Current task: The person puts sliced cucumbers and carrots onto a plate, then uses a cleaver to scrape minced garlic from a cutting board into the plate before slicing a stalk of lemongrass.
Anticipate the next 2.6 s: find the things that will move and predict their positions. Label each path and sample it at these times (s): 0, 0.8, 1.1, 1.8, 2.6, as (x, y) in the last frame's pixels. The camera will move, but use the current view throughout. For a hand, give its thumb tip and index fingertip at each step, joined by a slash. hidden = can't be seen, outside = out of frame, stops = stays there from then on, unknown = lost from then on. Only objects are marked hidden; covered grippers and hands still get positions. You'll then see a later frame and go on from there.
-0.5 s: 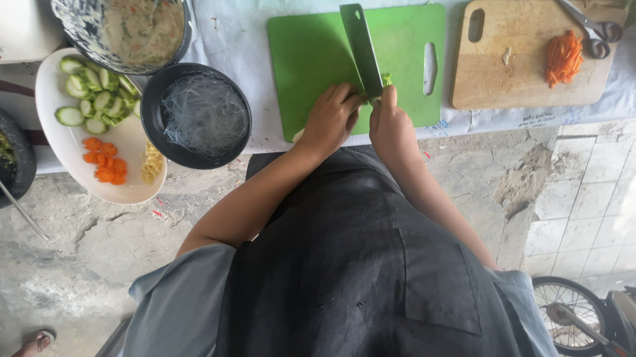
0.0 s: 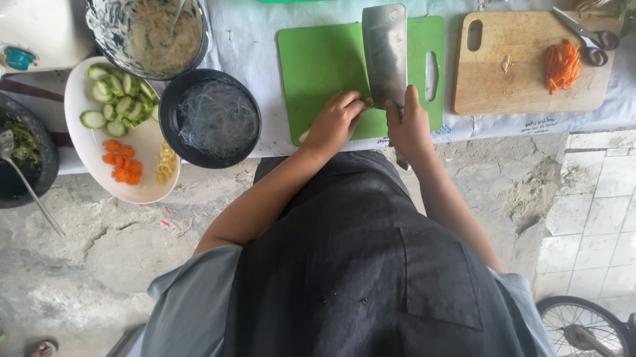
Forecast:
steel cleaver: (388, 65) (382, 60) (372, 66) (401, 61) (367, 63)
right hand: (389, 107)/(402, 103) (388, 107)/(397, 99) (381, 109)/(389, 103) (402, 108)/(412, 100) (378, 110)/(390, 96)

